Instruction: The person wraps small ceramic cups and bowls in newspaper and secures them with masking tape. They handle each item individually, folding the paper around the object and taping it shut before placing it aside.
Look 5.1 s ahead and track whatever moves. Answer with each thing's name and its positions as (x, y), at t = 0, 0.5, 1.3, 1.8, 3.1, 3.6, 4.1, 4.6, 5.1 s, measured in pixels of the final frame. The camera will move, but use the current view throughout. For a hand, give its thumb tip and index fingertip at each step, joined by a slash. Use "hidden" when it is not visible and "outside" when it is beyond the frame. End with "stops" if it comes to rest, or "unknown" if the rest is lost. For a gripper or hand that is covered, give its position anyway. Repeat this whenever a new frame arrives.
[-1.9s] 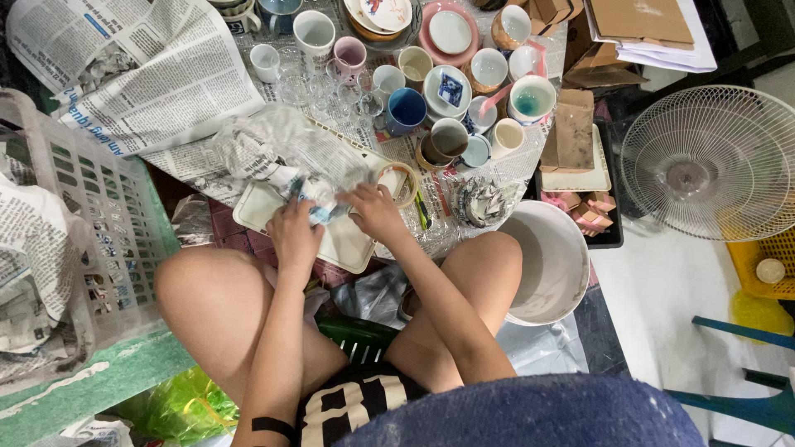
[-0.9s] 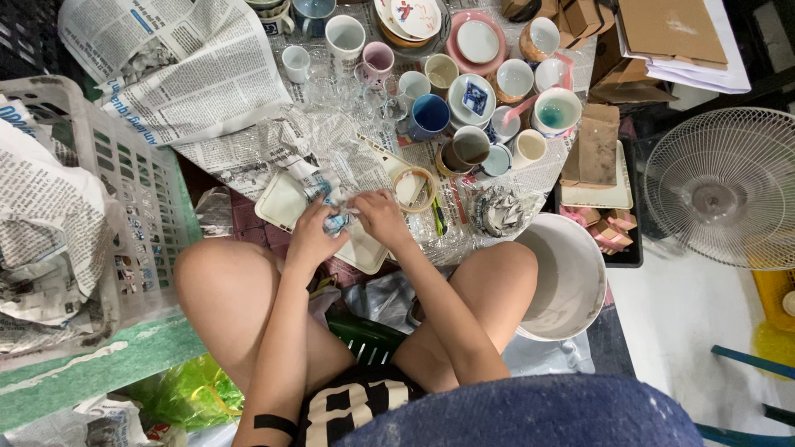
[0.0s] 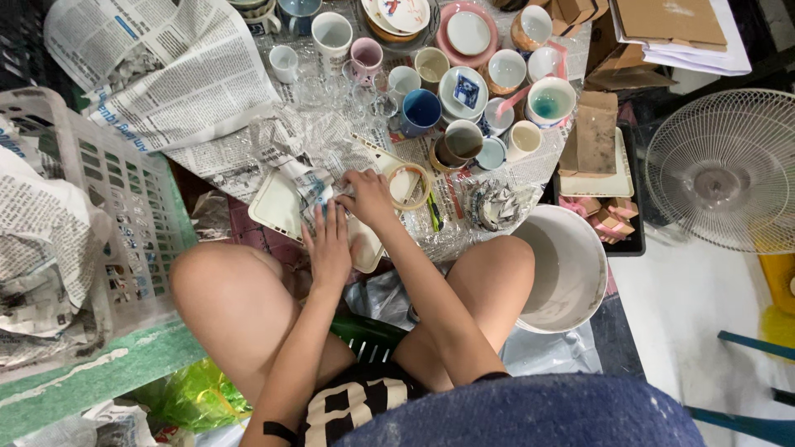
left hand: (352, 235)/(338, 206) (348, 226)/(335, 207) (345, 219)/(339, 209) (345, 221)/(338, 211) (346, 224)/(345, 204) (340, 223)/(338, 209) (332, 225)/(331, 207) (341, 232)/(334, 210) (343, 235)/(325, 213)
right hand: (339, 200)/(345, 183) (359, 203)/(369, 195) (354, 204)/(368, 197) (352, 211)/(349, 202) (351, 186)/(353, 178) (339, 202)/(341, 200) (341, 228)/(338, 214) (352, 205)/(365, 184) (347, 228)/(356, 229)

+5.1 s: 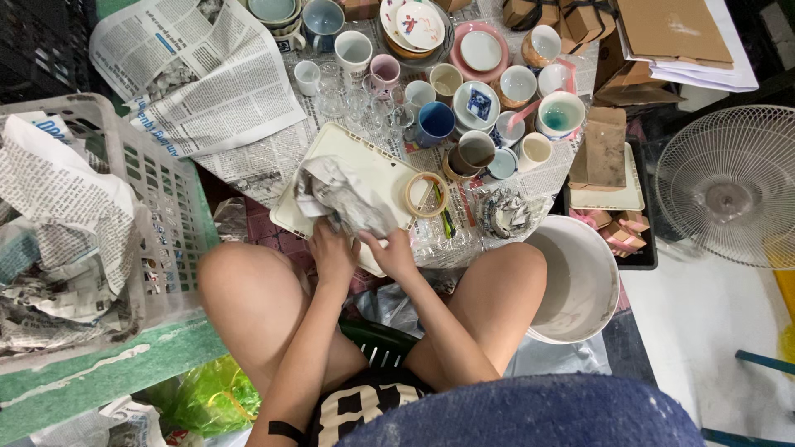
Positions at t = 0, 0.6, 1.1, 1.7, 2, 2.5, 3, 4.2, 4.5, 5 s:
torn piece of newspaper: hidden hidden hidden (286, 173) (247, 205) (239, 178) outside (27, 258) stops
left hand: (357, 242)/(341, 221) (355, 238)/(346, 213) (349, 238)/(347, 215) (338, 189)/(332, 187) (320, 206)/(311, 205) (179, 139)/(178, 144) (8, 186)/outside (346, 230)/(344, 215) (344, 228)/(345, 216) (323, 211)/(288, 190)
right hand: (361, 235)/(370, 237) (380, 236)/(393, 203) (352, 212)/(358, 199) (355, 213)/(354, 196) (348, 212)/(348, 193) (349, 212)/(349, 195) (353, 211)/(354, 196) (368, 224)/(365, 204) (366, 224)/(369, 208) (365, 242)/(354, 214)

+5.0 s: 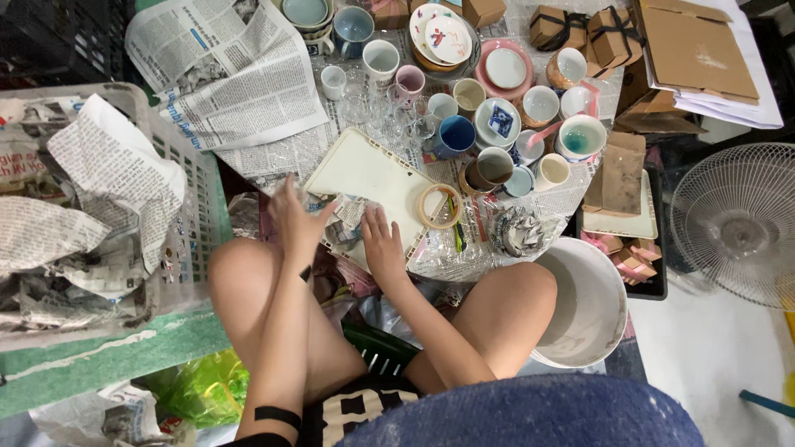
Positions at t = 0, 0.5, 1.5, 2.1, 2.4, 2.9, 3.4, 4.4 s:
newspaper-wrapped small ceramic piece: (349, 216) (360, 215) (346, 217) (347, 213) (355, 219) (363, 218) (351, 219) (369, 215)
left hand: (338, 208)/(305, 185) (348, 227)/(352, 204) (357, 246)/(354, 245) (334, 218)/(330, 208) (344, 224)/(345, 204) (359, 243)/(357, 219) (356, 238)/(359, 221) (375, 234)/(376, 220)
right hand: (376, 242)/(367, 213) (369, 239)/(369, 217) (361, 225)/(360, 207) (364, 223)/(367, 220) (368, 223)/(367, 209) (376, 218)/(373, 209) (355, 192)/(349, 199) (375, 237)/(375, 223)

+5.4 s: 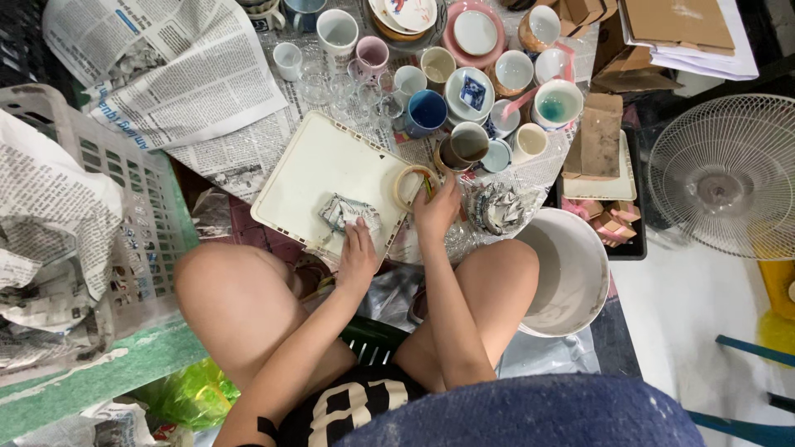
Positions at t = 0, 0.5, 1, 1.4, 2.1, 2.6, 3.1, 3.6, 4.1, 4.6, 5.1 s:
newspaper-wrapped small ceramic piece: (349, 216) (349, 222) (353, 229) (351, 220) (361, 220) (359, 215) (373, 213) stops
masking tape roll: (416, 187) (418, 194) (404, 238) (411, 238) (411, 238) (399, 239) (411, 222) (379, 220) (364, 211) (360, 209) (371, 220)
left hand: (362, 248)/(361, 222) (365, 242)/(365, 221) (369, 246)/(364, 233) (353, 242)/(352, 227) (348, 240)/(345, 201) (355, 229)/(342, 195) (360, 226)/(345, 189) (387, 237)/(391, 225) (358, 214)/(375, 214) (352, 203)/(368, 186) (372, 220)/(382, 222)
right hand: (423, 193)/(448, 170) (433, 190)/(432, 181) (409, 200)/(410, 198) (356, 246)/(364, 196) (358, 239)/(358, 208) (393, 257)/(403, 233) (437, 210)/(422, 228) (397, 214)/(386, 209) (388, 219)/(383, 197) (384, 227)/(385, 208) (385, 230)/(388, 223)

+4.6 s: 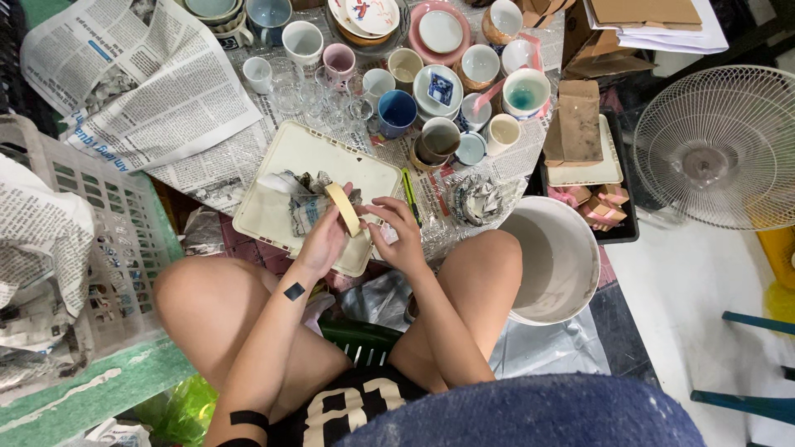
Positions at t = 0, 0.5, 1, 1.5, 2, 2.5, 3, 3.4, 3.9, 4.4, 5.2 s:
masking tape roll: (344, 210) (357, 219) (388, 233) (394, 232) (355, 241) (360, 251) (152, 189) (216, 176) stops
strip of masking tape: hidden hidden (423, 207) (404, 225) (390, 235) (377, 244) (405, 212) (406, 207) (394, 204) (359, 217) (372, 228)
left hand: (336, 204)/(351, 186) (359, 219)/(370, 221) (377, 239)/(370, 252) (383, 238)/(390, 236) (376, 247)/(375, 241) (367, 247)/(367, 244) (175, 198)/(186, 191) (243, 157)/(226, 145) (328, 194)/(322, 179) (355, 207)/(358, 207) (354, 210)/(357, 192)
right hand: (370, 225)/(368, 206) (370, 228)/(372, 221) (441, 189)/(434, 192) (418, 210)/(413, 211) (420, 212)/(418, 205) (376, 247)/(377, 241) (410, 209)/(411, 208) (423, 196)/(416, 196) (400, 208)/(405, 203) (372, 235)/(362, 228) (380, 228)/(378, 225)

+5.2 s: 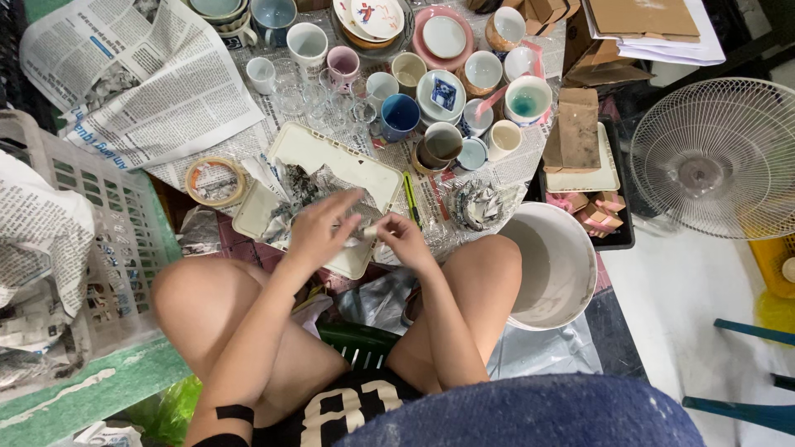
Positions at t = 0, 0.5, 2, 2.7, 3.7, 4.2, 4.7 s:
masking tape roll: (216, 180) (216, 180) (335, 246) (393, 293) (322, 260) (292, 246) hidden
strip of masking tape: (370, 230) (396, 201) hidden hidden hidden hidden hidden
left hand: (353, 212)/(357, 194) (330, 205)/(328, 188) (347, 275)/(337, 264) (385, 302)/(398, 292) (368, 303)/(373, 298) (292, 234)/(301, 231) (222, 149)/(220, 156)
right hand: (378, 230)/(376, 227) (392, 199)/(404, 209) (370, 242)/(371, 234) (413, 276)/(412, 273) (376, 302)/(381, 292) (377, 316)/(371, 312) (417, 167)/(410, 171)

